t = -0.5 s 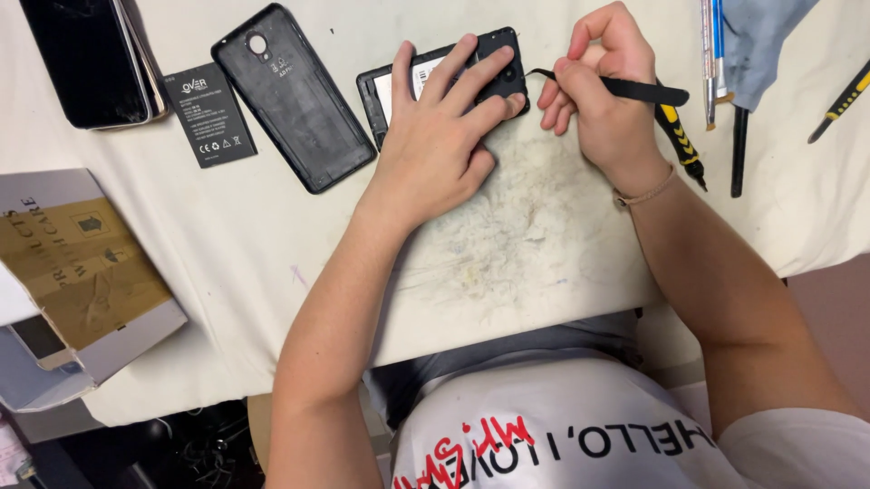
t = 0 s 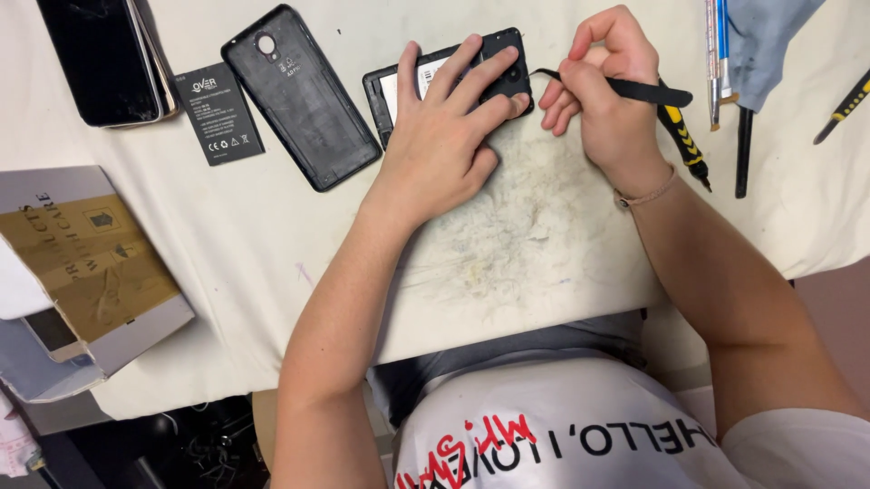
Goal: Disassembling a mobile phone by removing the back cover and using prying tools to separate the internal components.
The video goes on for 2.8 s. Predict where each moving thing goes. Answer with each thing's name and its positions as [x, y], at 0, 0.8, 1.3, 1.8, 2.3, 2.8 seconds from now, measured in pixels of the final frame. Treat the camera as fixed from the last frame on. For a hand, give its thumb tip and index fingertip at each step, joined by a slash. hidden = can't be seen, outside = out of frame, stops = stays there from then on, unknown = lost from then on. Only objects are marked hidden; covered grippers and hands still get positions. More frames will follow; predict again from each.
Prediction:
black phone body with exposed white label: [447, 87] [446, 91] [446, 90] [443, 105] [383, 186] [348, 207]
black curved tweezers: [618, 87] [619, 87] [616, 87] [635, 96] [455, 147] [451, 148]
left hand: [480, 145]/[515, 111] [476, 145]/[514, 112] [499, 134]/[514, 103] [504, 144]/[482, 31] [343, 144]/[349, 95] [318, 166]/[339, 144]
right hand: [568, 64]/[577, 57] [568, 65]/[577, 58] [558, 56]/[576, 52] [590, 62]/[600, 40] [377, 102]/[365, 59] [387, 140]/[411, 92]

